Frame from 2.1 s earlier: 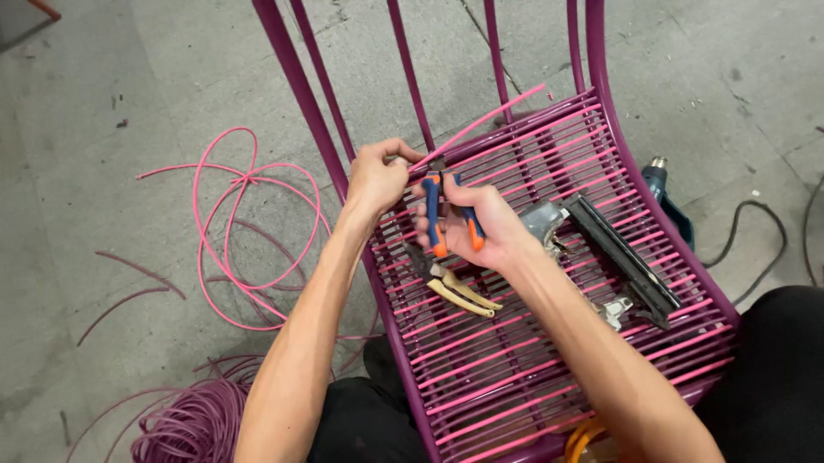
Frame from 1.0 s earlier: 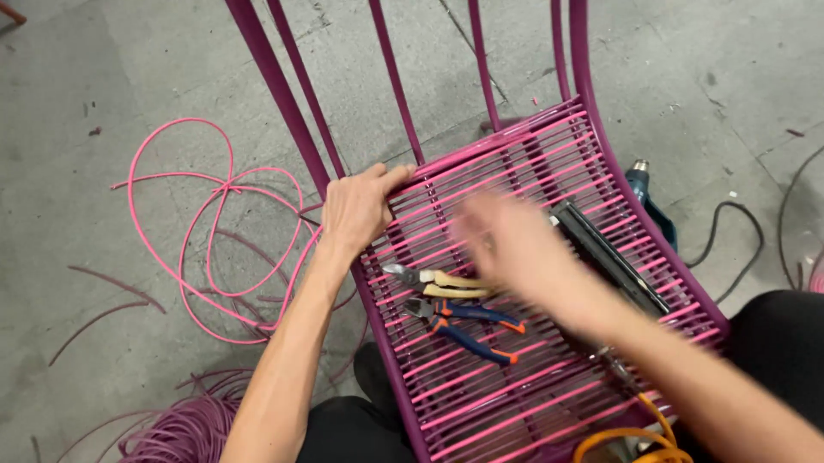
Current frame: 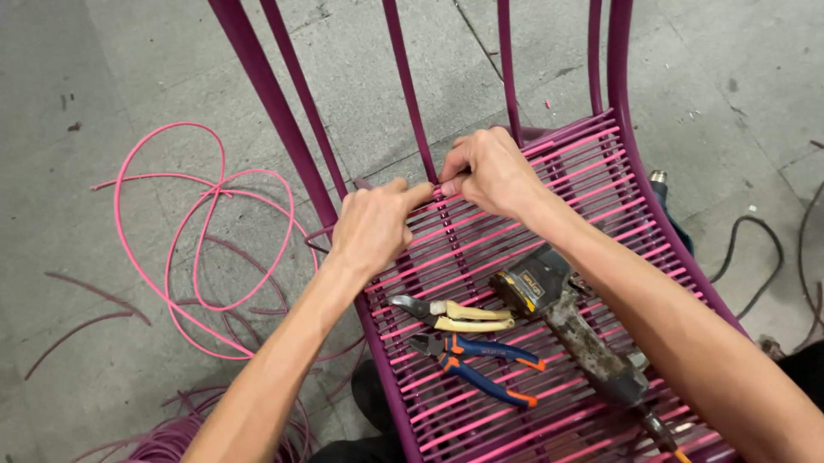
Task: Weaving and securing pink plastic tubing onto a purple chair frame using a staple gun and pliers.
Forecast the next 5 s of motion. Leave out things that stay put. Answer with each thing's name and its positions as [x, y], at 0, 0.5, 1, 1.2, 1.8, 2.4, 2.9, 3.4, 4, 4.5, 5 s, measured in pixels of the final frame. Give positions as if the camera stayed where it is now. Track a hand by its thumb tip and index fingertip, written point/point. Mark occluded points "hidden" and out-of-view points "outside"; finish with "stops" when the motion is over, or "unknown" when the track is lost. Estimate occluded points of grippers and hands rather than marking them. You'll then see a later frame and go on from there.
blue and orange pliers: [471, 361] [471, 361] [471, 361] [471, 361] [471, 361] [471, 361] [471, 361] [471, 361] [471, 361] [492, 290] [446, 233]
pneumatic staple gun: [573, 319] [573, 319] [588, 280] [582, 246] [489, 195] [485, 191] [484, 195] [617, 243] [600, 298] stops
pink plastic tubing: [438, 192] [438, 190] [441, 179] [439, 178] [428, 179] [428, 178] [426, 176] [431, 178] [406, 198] [406, 188] [402, 187]
orange air hose: [681, 457] [681, 457] outside outside outside outside outside outside outside stops
left hand: [406, 222]/[431, 189] [412, 206]/[431, 185] [411, 206]/[429, 176] [409, 204]/[426, 173] [407, 201]/[419, 171] [409, 198]/[418, 173] [407, 196]/[412, 173] [403, 198]/[418, 173] [391, 186]/[420, 178] [401, 179]/[417, 186] [396, 181]/[400, 198]
right hand: [448, 187]/[445, 176] [517, 276]/[546, 196] [561, 320]/[598, 226] [549, 269]/[558, 242] [479, 228]/[476, 227] [474, 222]/[474, 225] [474, 226]/[482, 234] [580, 261]/[616, 273] [455, 400]/[470, 343] [482, 292]/[467, 286] [445, 205]/[411, 208]

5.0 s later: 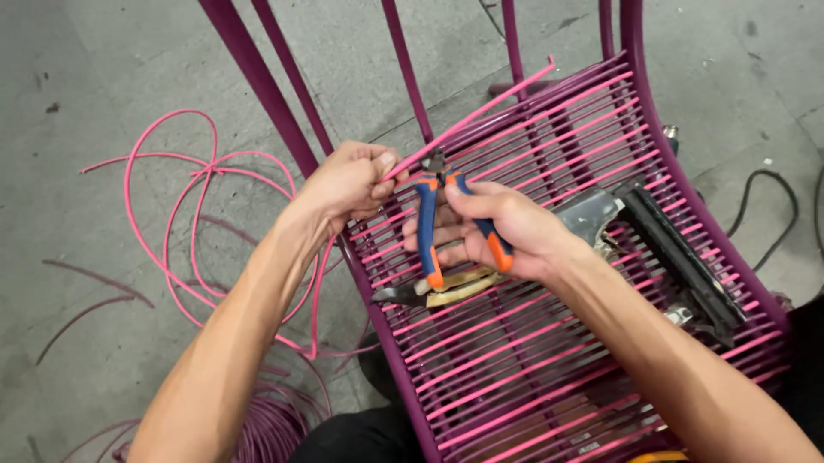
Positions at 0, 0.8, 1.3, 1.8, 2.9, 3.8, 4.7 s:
blue and orange pliers: [451, 212] [515, 342] [524, 419] stops
cream-handled shears: [440, 289] [440, 289] [431, 309] [472, 390] [485, 365] stops
pink plastic tubing: [402, 167] [386, 156] [410, 164] [424, 178] [415, 166] [434, 161] [432, 166]
left hand: [395, 161]/[401, 179] [405, 170]/[402, 184] [411, 164]/[439, 182] [414, 189]/[416, 177] [399, 168]/[415, 153] [403, 191]/[427, 159] [412, 178]/[427, 162]
right hand: [449, 182]/[413, 188] [560, 372]/[519, 312] [457, 328]/[436, 268] [494, 408]/[478, 367] [511, 145]/[493, 141] [467, 145]/[449, 141] [461, 162]/[446, 153]

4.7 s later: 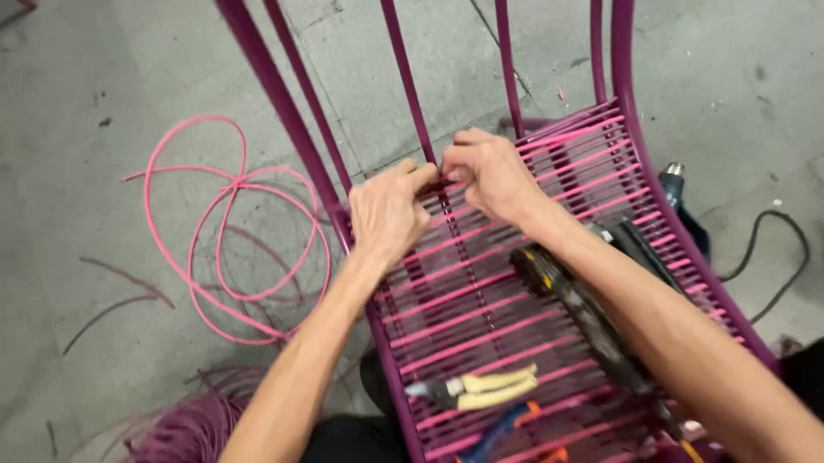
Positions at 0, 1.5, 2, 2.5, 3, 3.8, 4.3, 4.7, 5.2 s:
pneumatic staple gun: [586, 293] [628, 223] [537, 160] [527, 163] [535, 169] [532, 168] [529, 175] [538, 172] [541, 169]
pink plastic tubing: [438, 183] [431, 168] stops
orange air hose: [691, 453] [713, 424] [640, 322] [641, 323] [648, 324] [643, 341] [635, 345] [638, 347] [648, 345]
left hand: [416, 194]/[432, 179] [410, 193]/[423, 168] [413, 184]/[415, 171] stops
right hand: [467, 180]/[452, 171] [603, 267]/[607, 232] [527, 208]/[521, 168] [510, 214]/[504, 177] [519, 216]/[511, 177] [520, 218]/[511, 181] [513, 222]/[508, 192] [520, 220]/[517, 185] [525, 215]/[518, 176]

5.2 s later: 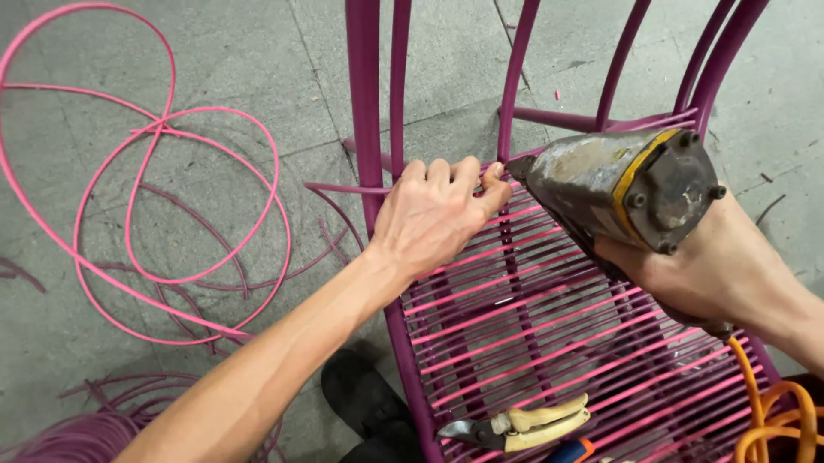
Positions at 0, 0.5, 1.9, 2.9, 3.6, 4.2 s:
pneumatic staple gun: [621, 195] [621, 198] [663, 330] stops
pink plastic tubing: [503, 171] [504, 171] [502, 195] [463, 224] [426, 203] [410, 200]
purple tubing strand: [337, 188] [337, 188] [337, 188] [402, 224] [386, 196] [388, 189]
orange air hose: [779, 418] [779, 413] outside stops
left hand: [487, 190]/[486, 175] [488, 189]/[485, 177] [468, 219]/[490, 190] [431, 250]/[437, 231] [388, 209]/[404, 197] [367, 206]/[394, 192]
right hand: [606, 245]/[597, 199] [602, 244]/[595, 197] [609, 300]/[609, 276] [512, 191]/[508, 191] [456, 207]/[459, 191] [446, 194]/[423, 182]

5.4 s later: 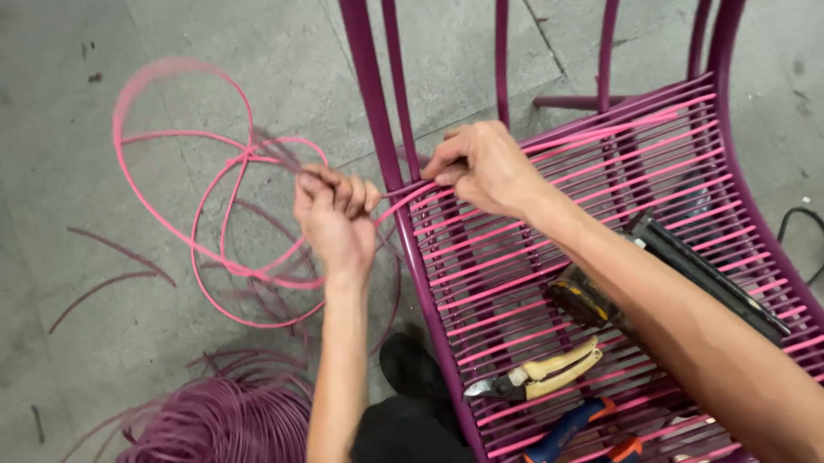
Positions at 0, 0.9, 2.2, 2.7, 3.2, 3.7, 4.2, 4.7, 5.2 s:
pink plastic tubing: [399, 203] [414, 207] [416, 202] [401, 202] [424, 175] [433, 138] [451, 172] [456, 174] [417, 187]
purple tubing strand: [384, 195] [374, 207] [318, 151] [315, 168] [346, 176] [345, 189] [344, 157] [353, 151] [349, 219]
left hand: [301, 172]/[330, 183] [404, 262]/[402, 273] [343, 167]/[355, 175] [318, 180]/[343, 187] [419, 204]/[368, 163] [373, 197]/[379, 185] [349, 160]/[366, 171] [360, 163]/[357, 169] [389, 230]/[392, 221]
right hand: [446, 174]/[426, 168] [457, 175]/[437, 168] [462, 160]/[449, 150] [442, 232]/[433, 202] [467, 177]/[469, 158] [465, 138]/[455, 126] [479, 165]/[473, 155] [467, 176]/[468, 157] [448, 177]/[450, 167]

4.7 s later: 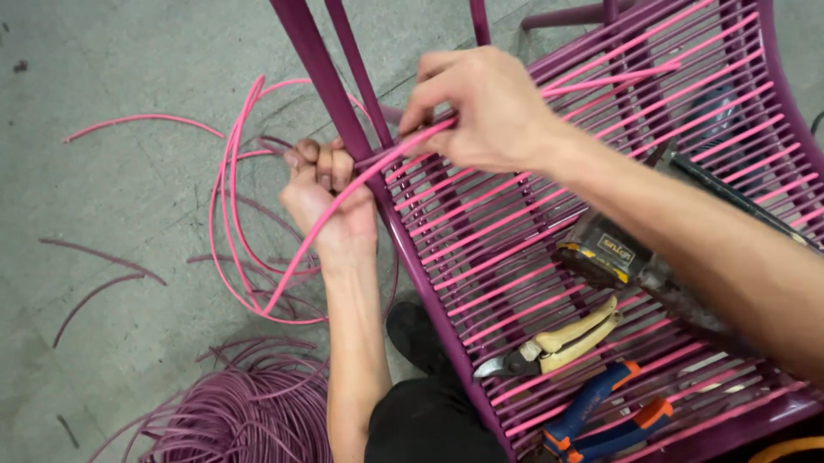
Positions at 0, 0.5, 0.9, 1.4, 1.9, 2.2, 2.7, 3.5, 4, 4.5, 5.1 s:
pneumatic staple gun: [650, 270] [650, 270] [650, 270] [650, 270] [650, 270] [650, 270] [650, 270] [650, 270] [650, 270] [610, 230] [410, 172]
pink plastic tubing: [399, 150] [363, 171] [378, 170] [374, 188] [368, 175] [374, 172] [385, 161] [381, 159] [370, 155] [362, 161] [349, 166]
purple tubing strand: [277, 144] [238, 225] stops
orange air hose: [798, 454] [798, 454] [798, 454] [798, 454] [798, 454] [798, 454] [798, 454] [798, 454] [798, 454] [753, 456] [664, 461]
left hand: [300, 152]/[297, 160] [324, 234]/[325, 222] [357, 167]/[320, 162] [367, 202]/[370, 192] [339, 188]/[350, 176] [344, 196]/[361, 175] [338, 212]/[367, 166] [339, 220]/[370, 160] [331, 208]/[359, 156] [331, 192]/[348, 161] [325, 192]/[341, 167]
right hand: [413, 151]/[409, 128] [396, 154]/[396, 142] [392, 171]/[394, 152] [394, 177]/[400, 166] [389, 166]/[369, 145] [417, 163]/[385, 153] [469, 140]/[414, 127] [504, 94]/[472, 81] [493, 158]/[484, 124] [611, 276]/[640, 175] [409, 195]/[412, 191]

